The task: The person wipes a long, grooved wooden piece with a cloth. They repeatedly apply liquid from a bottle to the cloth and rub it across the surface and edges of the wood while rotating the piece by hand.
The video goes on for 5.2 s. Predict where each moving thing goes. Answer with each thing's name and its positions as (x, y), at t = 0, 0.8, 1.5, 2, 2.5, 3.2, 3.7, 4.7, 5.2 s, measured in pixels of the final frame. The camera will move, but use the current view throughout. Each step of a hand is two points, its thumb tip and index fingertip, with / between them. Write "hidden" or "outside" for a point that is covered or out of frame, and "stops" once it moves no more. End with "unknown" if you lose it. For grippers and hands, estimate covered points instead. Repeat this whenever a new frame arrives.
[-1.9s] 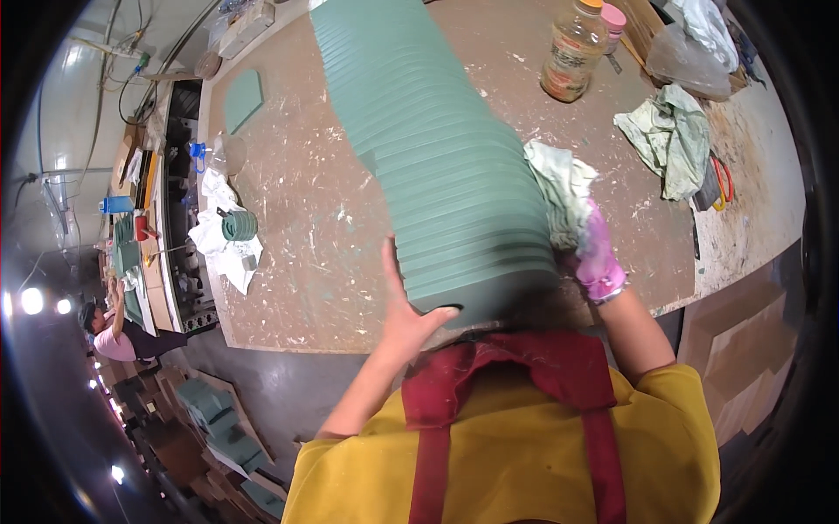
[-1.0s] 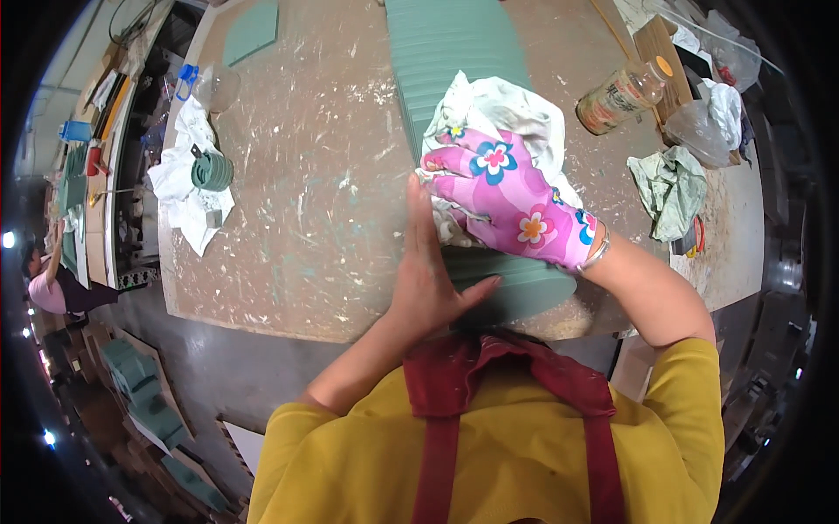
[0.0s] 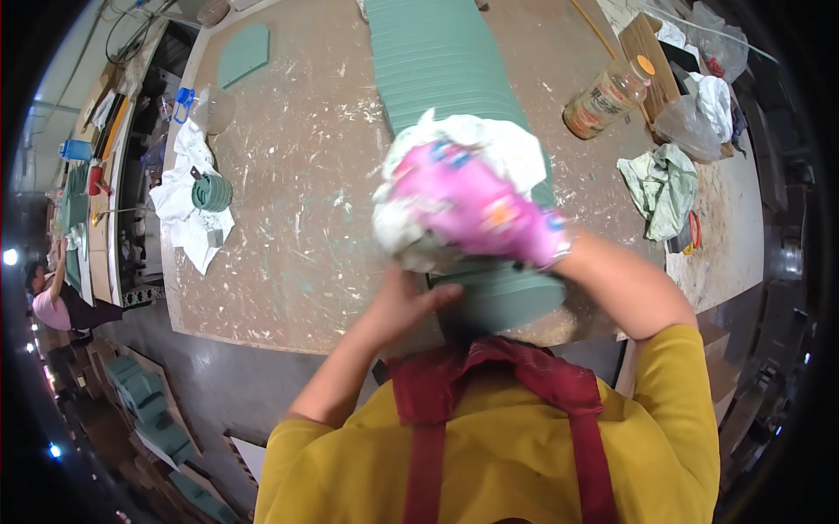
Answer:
long grooved row of green wooden panels: (452, 111) (448, 128) (440, 107) (475, 102) (484, 109) (471, 133) (471, 131) (478, 139) (484, 151)
white wiping cloth: (452, 164) (519, 158) (484, 140) (529, 145) (530, 151) (541, 186) (519, 154) (554, 180) (535, 195)
left hand: (458, 290)/(424, 223) (415, 156)/(411, 114) (409, 162)/(423, 141) (465, 185)/(492, 141) (475, 197)/(468, 113) (440, 205)/(442, 144) (472, 198)/(465, 125) (470, 203)/(463, 125) (463, 193)/(462, 118)
right hand: (443, 223)/(418, 173) (520, 179)/(504, 151) (478, 198)/(458, 170) (558, 142)/(549, 113) (578, 164)/(562, 143) (547, 197)/(545, 167) (528, 192)/(533, 169) (555, 201)/(550, 177) (539, 196)/(527, 178)

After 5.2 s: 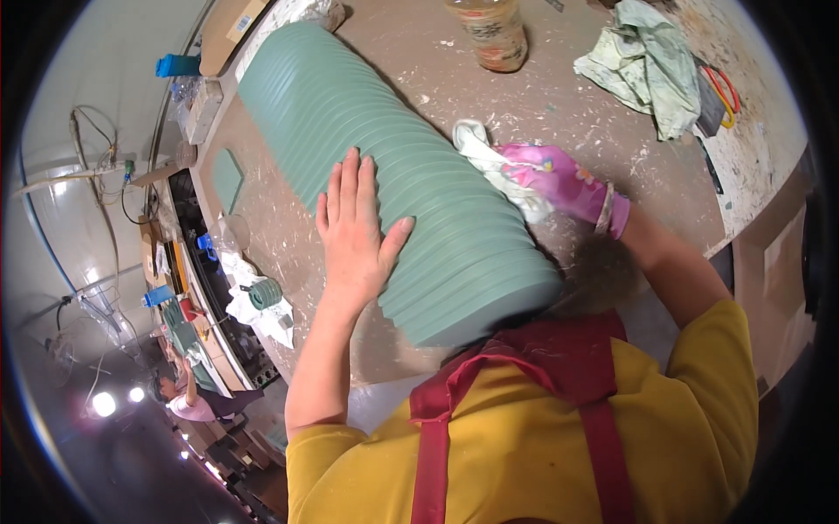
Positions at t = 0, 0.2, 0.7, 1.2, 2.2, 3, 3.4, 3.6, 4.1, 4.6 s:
long grooved row of green wooden panels: (400, 177) (387, 199) (371, 163) stops
white wiping cloth: (498, 170) (431, 152) (604, 111) (536, 160) outside (543, 100) (546, 107) (544, 114) (555, 106) (550, 115)
plastic bottle with orange cap: (490, 26) (490, 26) (490, 26) (495, 15) (510, 19) (427, 32) (435, 57) (422, 52) (414, 80) (425, 63)
left hand: (412, 220)/(366, 159) (403, 221)/(362, 163) (485, 91)/(445, 41) (514, 88)/(549, 90) (518, 40)/(487, 9) (461, 39)/(492, 6) (452, 63)/(490, 36) (430, 55)/(469, 24) (432, 88)/(467, 54) (437, 70)/(473, 38)
right hand: (502, 170)/(483, 156) (469, 203)/(444, 172) (649, 95)/(611, 68) (581, 136)/(549, 136) outside (584, 59)/(548, 45) (577, 72)/(546, 65) (570, 84)/(543, 80) (586, 78)/(551, 67) (591, 91)/(555, 77)

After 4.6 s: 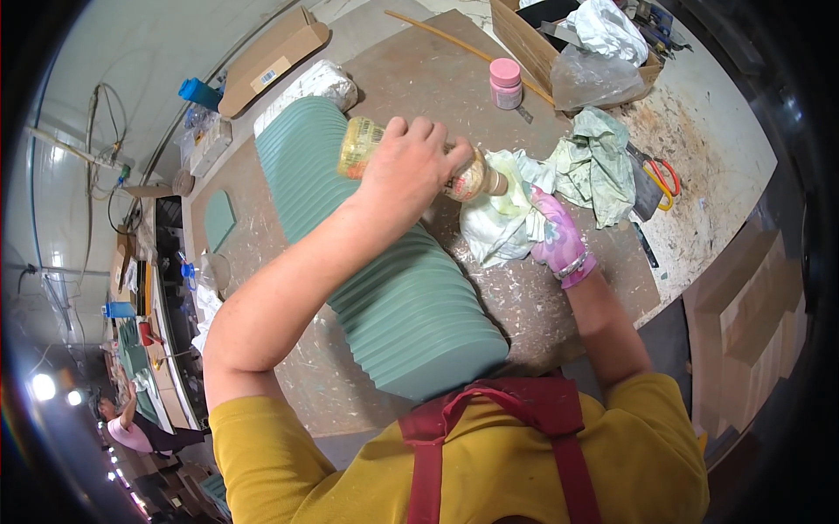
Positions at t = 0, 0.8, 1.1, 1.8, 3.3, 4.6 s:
long grooved row of green wooden panels: (367, 240) (367, 240) (367, 240) (375, 231) (369, 212) (368, 210)
white wiping cloth: (505, 210) (534, 194) (550, 195) (296, 213) (317, 156) (285, 160)
plastic bottle with orange cap: (417, 161) (478, 104) (479, 93) (470, 92) stops
left hand: (425, 167)/(455, 146) (492, 124)/(462, 82) (484, 131)/(454, 100) (332, 259)/(303, 245) (312, 219)/(300, 205) (288, 180)/(283, 174)
right hand: (540, 190)/(513, 179) (577, 186)/(555, 175) (582, 204)/(570, 182) (315, 223)/(295, 193) (319, 178)/(305, 156) (291, 175)/(287, 161)

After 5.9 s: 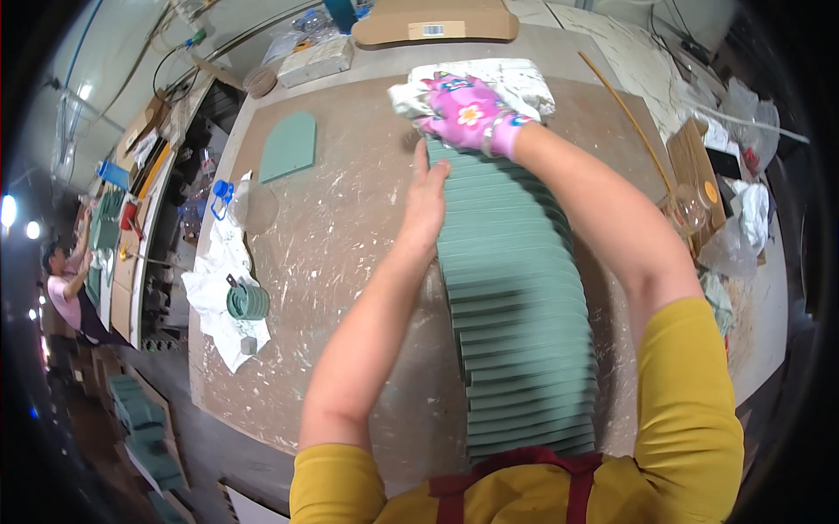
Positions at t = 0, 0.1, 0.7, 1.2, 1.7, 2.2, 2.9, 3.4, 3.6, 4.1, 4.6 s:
long grooved row of green wooden panels: (505, 242) (506, 241) (481, 253) (464, 254) (459, 264) (508, 293) (511, 293) (511, 310) (506, 300) (505, 308) (515, 299)
white wiping cloth: (426, 98) (457, 87) (501, 85) (519, 110) (528, 105) (547, 177) (559, 218) (566, 249) (574, 285) (586, 287) (582, 287)
left hand: (447, 161)/(425, 144) (448, 159)/(425, 142) (467, 108)/(453, 86) (451, 105)/(436, 83) (454, 103)/(440, 81) (483, 238)/(481, 181) (489, 237)/(482, 186) (491, 240)/(489, 187) (489, 233)/(483, 183) (483, 236)/(480, 182) (481, 463)/(500, 403)
right hand: (436, 110)/(438, 92) (455, 105)/(457, 90) (494, 103)/(503, 91) (519, 125)/(516, 117) (513, 126)/(508, 128) (542, 210)/(540, 192) (559, 246)/(553, 220) (543, 283)/(551, 236) (567, 307)/(551, 294) (590, 291)/(570, 287) (579, 329)/(560, 313)

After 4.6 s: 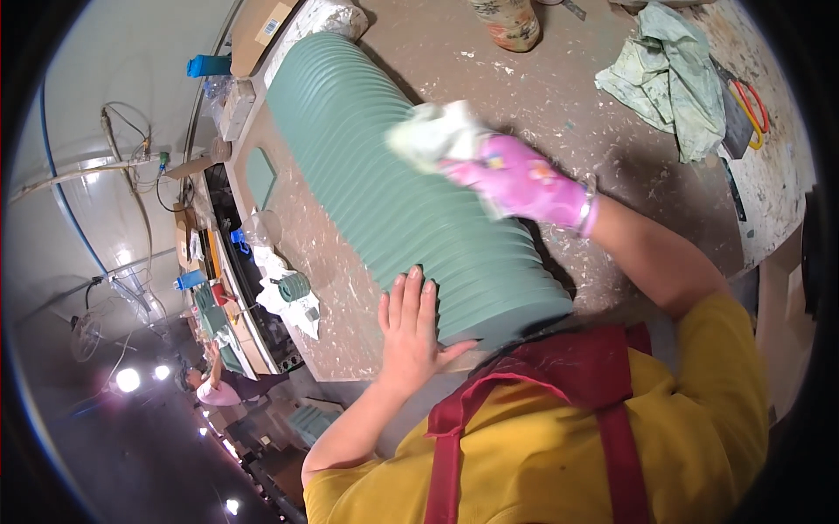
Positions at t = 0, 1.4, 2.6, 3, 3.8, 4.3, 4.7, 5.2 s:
long grooved row of green wooden panels: (400, 183) (387, 189) (399, 198) (394, 192) (396, 198) (396, 203) (387, 202) (377, 203)
white wiping cloth: (435, 136) (464, 208) (498, 217) (481, 238) (477, 232) (494, 260) (505, 257) (618, 198)
left hand: (471, 340)/(424, 280) (473, 337)/(424, 277) (471, 334)/(418, 273) (466, 338)/(418, 275) (468, 331)/(420, 271) (467, 328)/(420, 268) (473, 328)/(426, 267) (477, 319)/(436, 268)
right hand: (448, 180)/(445, 169) (476, 235)/(446, 219) (508, 250)/(500, 223) (494, 276)/(478, 243) (480, 277)/(464, 241) (496, 307)/(472, 285) (519, 308)/(501, 282) (622, 214)/(609, 186)

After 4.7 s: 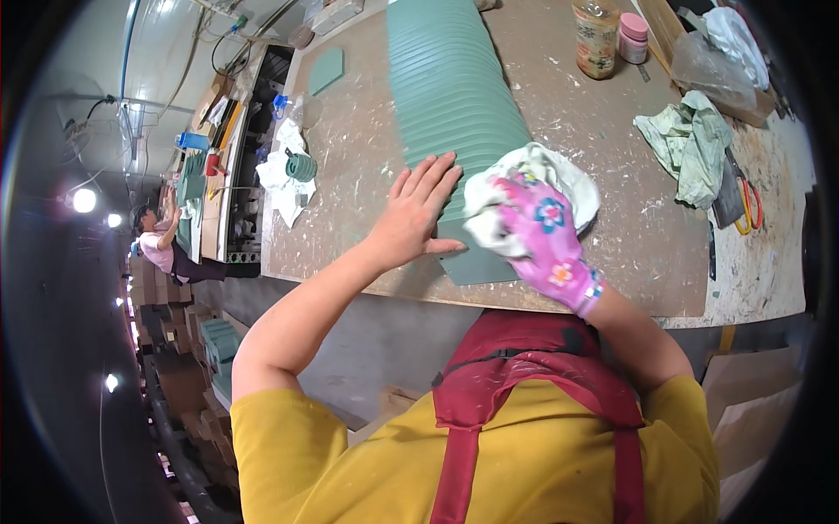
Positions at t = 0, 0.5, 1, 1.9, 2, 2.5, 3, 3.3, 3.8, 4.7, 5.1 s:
white wiping cloth: (522, 190) (620, 203) (499, 54) (491, 53) (493, 53) (501, 53) (503, 53) (507, 52) (505, 51) (504, 53) (540, 49)
left hand: (460, 249)/(455, 169) (470, 239)/(464, 171) (419, 78)/(414, 70) (437, 77)/(429, 71) (440, 74)/(432, 70) (413, 71)/(411, 74) (400, 40)/(410, 39) (410, 70)/(412, 71) (414, 46)/(416, 46) (400, 76)/(399, 81) (419, 173)/(397, 142)
right hand: (512, 241)/(509, 208) (620, 214)/(616, 194) (486, 75)/(517, 58) (470, 71)/(491, 60) (470, 70)/(494, 59) (476, 70)/(509, 55) (479, 70)/(509, 56) (481, 69)/(506, 51) (481, 69)/(506, 53) (481, 69)/(503, 53) (524, 28)/(534, 22)

